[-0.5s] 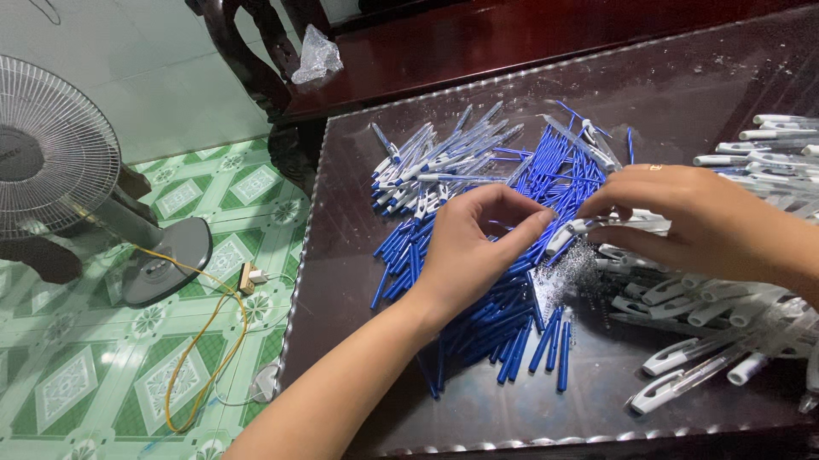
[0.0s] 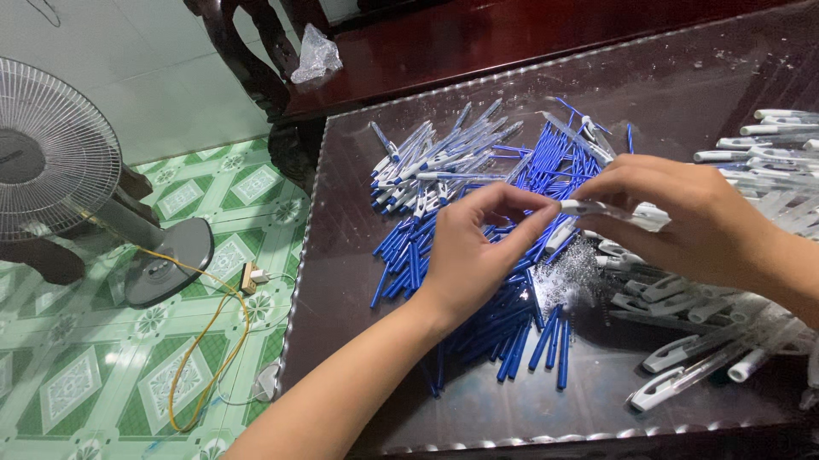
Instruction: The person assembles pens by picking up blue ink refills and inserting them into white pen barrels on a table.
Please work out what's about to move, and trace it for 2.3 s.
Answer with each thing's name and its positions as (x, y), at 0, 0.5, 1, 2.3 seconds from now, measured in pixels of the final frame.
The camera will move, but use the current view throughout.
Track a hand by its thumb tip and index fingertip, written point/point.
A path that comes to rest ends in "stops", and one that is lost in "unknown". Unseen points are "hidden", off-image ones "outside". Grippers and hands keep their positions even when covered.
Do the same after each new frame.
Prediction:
white pen barrel: (614, 211) (617, 197) (625, 177) (627, 185)
left hand: (552, 213)/(550, 210) (529, 223)/(515, 213) (504, 196)/(495, 198) (488, 161)/(490, 176)
right hand: (584, 226)/(575, 200) (589, 208)/(575, 185) (615, 178)/(595, 168) (599, 188)/(572, 170)

